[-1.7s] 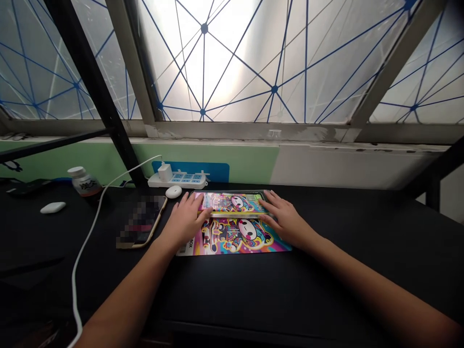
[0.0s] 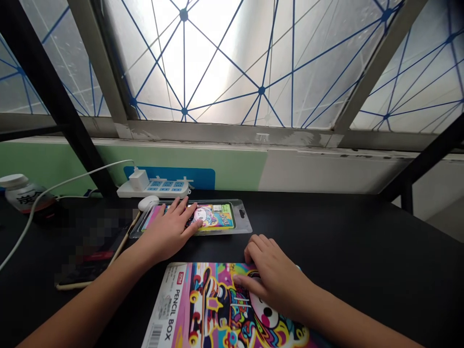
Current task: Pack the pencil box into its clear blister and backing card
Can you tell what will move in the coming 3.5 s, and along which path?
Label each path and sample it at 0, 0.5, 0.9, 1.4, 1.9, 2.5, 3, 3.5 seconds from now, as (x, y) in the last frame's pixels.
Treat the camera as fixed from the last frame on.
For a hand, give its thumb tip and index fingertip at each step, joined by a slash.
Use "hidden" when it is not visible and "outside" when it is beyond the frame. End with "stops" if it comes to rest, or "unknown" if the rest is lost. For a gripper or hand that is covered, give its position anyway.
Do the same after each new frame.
green cartoon-printed pencil box: (191, 217) (200, 228) (201, 230) (210, 234) (221, 239) (230, 240) hidden hidden
clear plastic blister: (195, 217) (203, 229) (206, 231) (215, 235) (225, 241) (229, 241) hidden hidden
colorful printed backing card: (233, 307) (290, 247) (291, 245) (316, 238) (288, 247) (291, 243) (220, 234) (228, 232)
left hand: (201, 221)/(197, 204) (208, 233)/(207, 211) (211, 236)/(210, 213) unknown
right hand: (236, 275)/(249, 267) (280, 221)/(292, 233) (267, 219)/(271, 225) (281, 213)/(289, 218) (264, 219)/(270, 227) (278, 232)/(273, 216) (207, 221)/(212, 207) (265, 213)/(262, 211)

